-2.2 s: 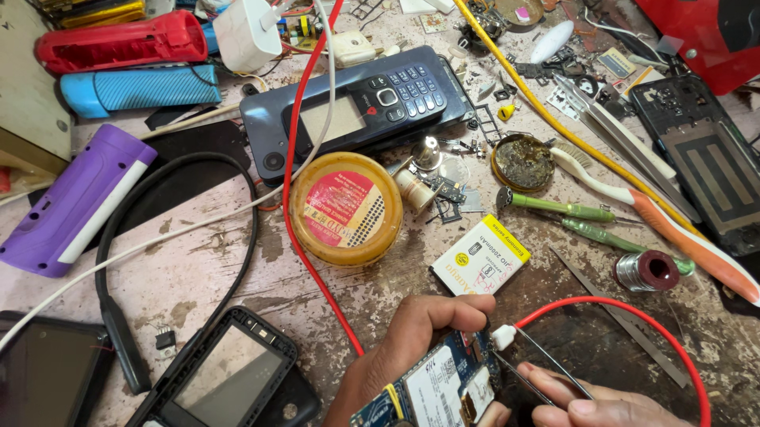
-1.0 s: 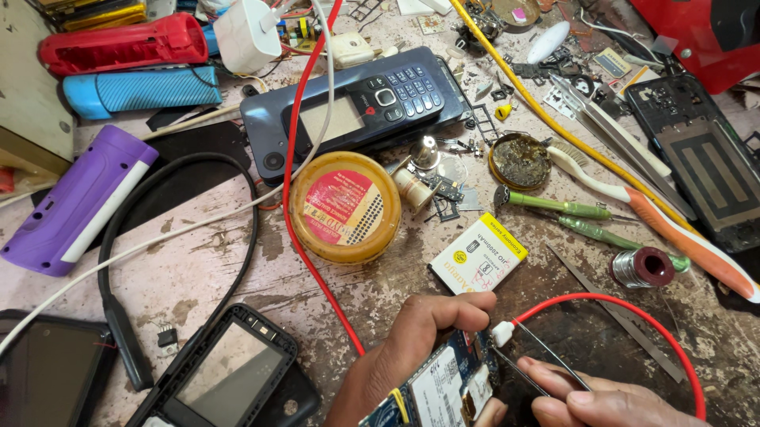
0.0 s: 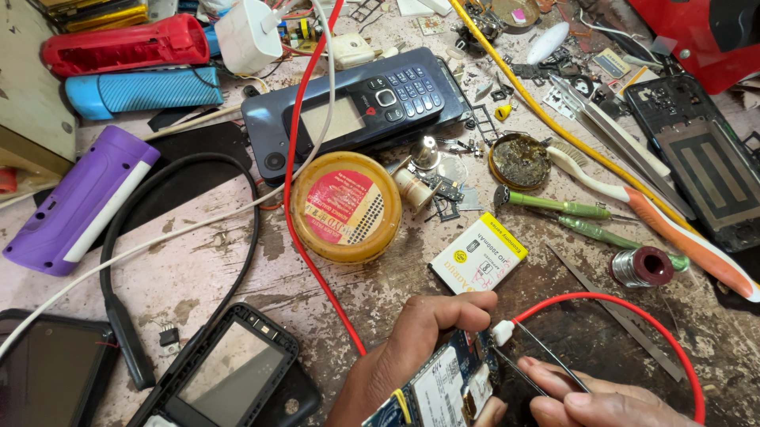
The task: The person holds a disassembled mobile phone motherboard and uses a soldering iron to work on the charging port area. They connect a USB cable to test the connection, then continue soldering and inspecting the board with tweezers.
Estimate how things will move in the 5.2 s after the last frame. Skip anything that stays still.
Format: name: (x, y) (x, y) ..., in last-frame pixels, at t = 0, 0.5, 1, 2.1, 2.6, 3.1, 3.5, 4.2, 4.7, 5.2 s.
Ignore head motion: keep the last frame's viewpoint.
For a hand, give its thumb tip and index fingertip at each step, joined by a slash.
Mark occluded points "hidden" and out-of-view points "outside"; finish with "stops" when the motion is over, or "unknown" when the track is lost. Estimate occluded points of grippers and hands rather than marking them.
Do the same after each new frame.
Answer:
blue phone motherboard with screen: (441, 388) (442, 384) (442, 386) (442, 387) (441, 387) (440, 388) (438, 387) (436, 401) outside outside
black tweezers: (560, 374) (578, 369) (568, 371) (568, 374) (569, 378) (566, 381) (565, 381) (587, 419) outside outside
red USB cable with white plug: (617, 301) (619, 301) (620, 302) (621, 302) (620, 304) (617, 306) (616, 306) (633, 324) (656, 358) (661, 364)
left hand: (504, 391)/(476, 320) (505, 395)/(473, 322) (503, 394)/(472, 321) (500, 399)/(472, 328) (503, 400)/(474, 326) (503, 399)/(473, 330) (506, 400)/(472, 332) (501, 419)/(468, 338) outside/(482, 359) outside/(485, 361)
right hand: (575, 392)/(537, 376) (603, 401)/(556, 379) (579, 389)/(542, 375) (578, 386)/(546, 373) (560, 405)/(575, 379) (541, 390)/(569, 380) (539, 385)/(563, 385) (541, 385)/(584, 389) (548, 405)/(581, 414) (557, 409)/(595, 416)

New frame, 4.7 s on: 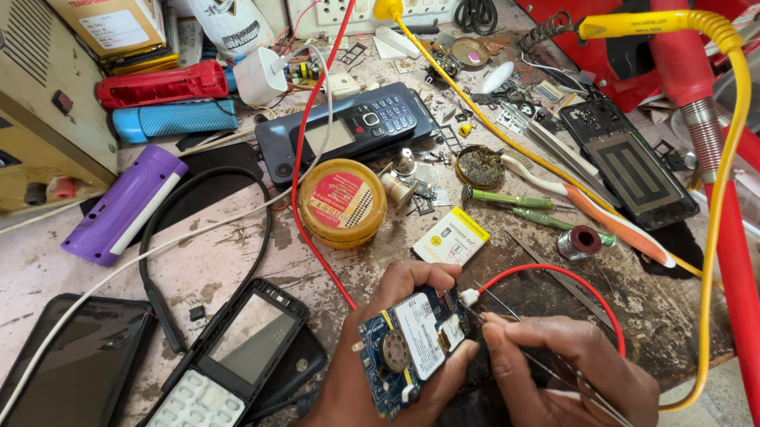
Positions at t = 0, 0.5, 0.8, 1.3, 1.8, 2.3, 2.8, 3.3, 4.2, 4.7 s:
blue phone motherboard with screen: (416, 342) (419, 346) (414, 343) (413, 268) (426, 258) (431, 259) (436, 257) (437, 264) (450, 265) (420, 310)
black tweezers: (556, 362) (566, 368) (566, 364) (640, 345) (674, 267) (565, 305) (549, 299) stops
red USB cable with white plug: (558, 270) (562, 274) (557, 274) (545, 300) (588, 396) outside (498, 341) (501, 343) (519, 344) (524, 353)
left hand: (471, 355)/(444, 289) (475, 356)/(446, 289) (479, 356)/(447, 286) (461, 308)/(455, 301) (453, 306)/(422, 230) (461, 309)/(425, 232) (463, 312)/(438, 235) (453, 309)/(443, 254) (461, 334)/(450, 246) (489, 371)/(462, 250)
right hand: (496, 325)/(517, 324) (503, 327)/(528, 326) (510, 329)/(533, 328) (575, 314)/(577, 308) (626, 301)/(647, 257) (551, 329)/(565, 290) (489, 359)/(497, 321) (498, 358)/(499, 326) (509, 352)/(518, 328) (506, 351)/(529, 331)

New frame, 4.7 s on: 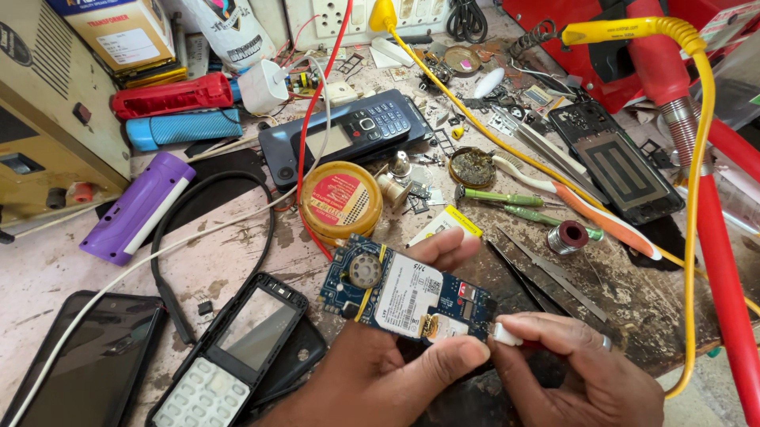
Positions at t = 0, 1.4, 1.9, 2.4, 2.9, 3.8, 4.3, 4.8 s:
blue phone motherboard with screen: (411, 297) (420, 294) (363, 240) (397, 227) (425, 247) (426, 256) (429, 258) (380, 244)
red USB cable with white plug: (511, 337) (528, 348) (512, 354) (547, 364) stops
white and yellow phone battery: (448, 228) (448, 228) (448, 228) (472, 224) (436, 249) (431, 259) (441, 262) (483, 253)
left hand: (474, 351)/(450, 241) (475, 355)/(475, 273) (414, 275)/(384, 201) (369, 252)/(436, 250) (385, 252)/(462, 263) (389, 257)/(457, 263) (394, 259)/(465, 267) (413, 270)/(379, 201)
right hand: (496, 338)/(517, 318) (510, 351)/(525, 321) (454, 327)/(465, 288) (455, 255)/(481, 212) (448, 305)/(445, 243) (446, 319)/(440, 260) (451, 326)/(445, 267) (468, 277)/(473, 227)

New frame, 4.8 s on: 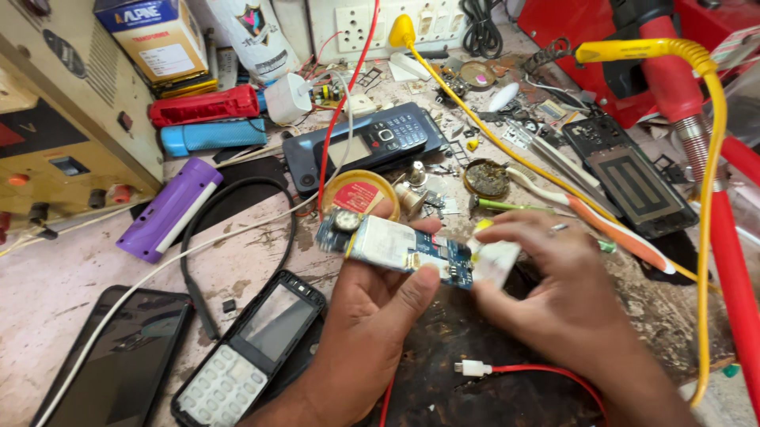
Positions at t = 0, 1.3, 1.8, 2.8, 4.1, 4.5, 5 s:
blue phone motherboard with screen: (395, 248) (415, 252) (416, 250) (406, 245) (406, 253) (405, 251) (400, 249)
white and yellow phone battery: (493, 257) (471, 261) stops
yellow soldering iron: (600, 52) hidden outside outside (667, 231) (617, 204) (670, 287)
left hand: (427, 273)/(394, 207) (440, 292)/(432, 247) (448, 305)/(443, 252) (446, 293)/(437, 244) (445, 303)/(442, 250) (444, 301)/(440, 248) (440, 287)/(437, 243)

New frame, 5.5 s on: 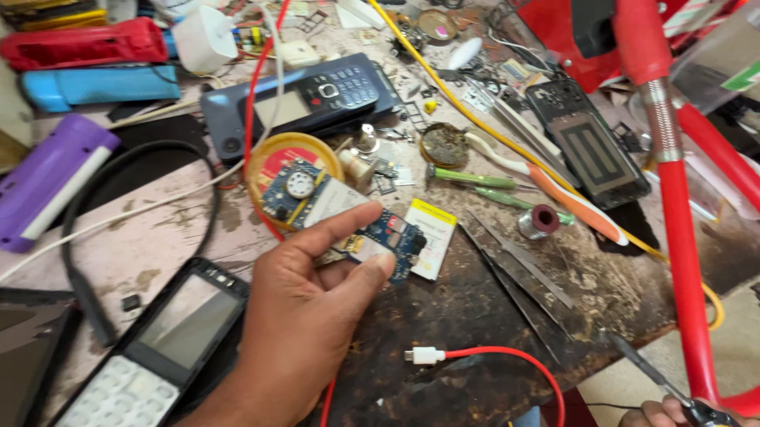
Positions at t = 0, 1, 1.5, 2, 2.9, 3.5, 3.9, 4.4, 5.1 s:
blue phone motherboard with screen: (344, 218) (355, 219) (348, 220) (346, 213) (340, 219) (342, 218) (358, 199) (359, 203) (363, 206)
yellow soldering iron: (698, 410) (596, 380) (617, 396) (730, 353) (710, 336) (699, 335) (704, 331) (600, 218) (652, 336)
left hand: (391, 263)/(383, 211) (400, 264)/(390, 212) (391, 265)/(384, 214) (390, 262)/(379, 211) (377, 268)/(368, 221) (378, 266)/(368, 219) (399, 254)/(387, 199) (403, 248)/(389, 197) (408, 247)/(393, 198)
right hand: (736, 402)/(685, 387) (617, 387)/(578, 373) (653, 404)/(590, 368) outside (718, 379)/(720, 337) (694, 359)/(714, 336) (678, 332)/(712, 310) (552, 208)/(582, 177) (666, 313)/(643, 300)

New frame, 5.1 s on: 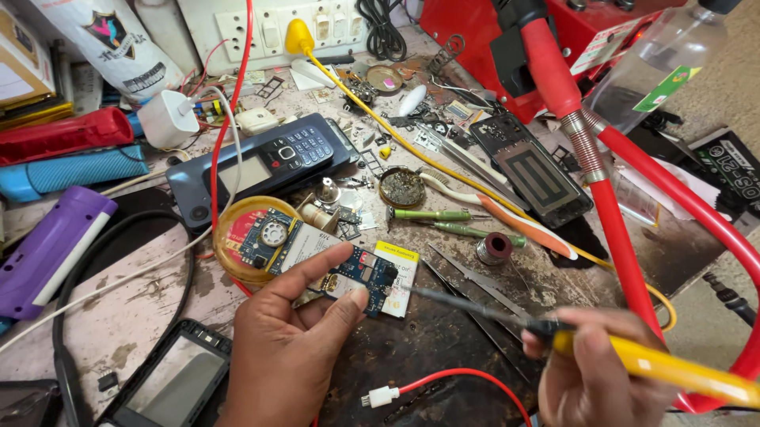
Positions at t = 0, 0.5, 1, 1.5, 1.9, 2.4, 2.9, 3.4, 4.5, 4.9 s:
yellow soldering iron: (588, 345) (558, 358) (547, 358) (541, 366) (544, 368) (539, 370) (531, 381) (549, 373) (537, 374) (537, 370)
right hand: (595, 323)/(577, 313) (564, 346)/(552, 342) (551, 346)/(548, 345) (544, 354)/(542, 348) (552, 364)/(544, 354) (542, 362)/(537, 354) (534, 369)/(536, 365) (565, 365)/(562, 356) (547, 368)/(544, 353) (552, 374)/(549, 364)

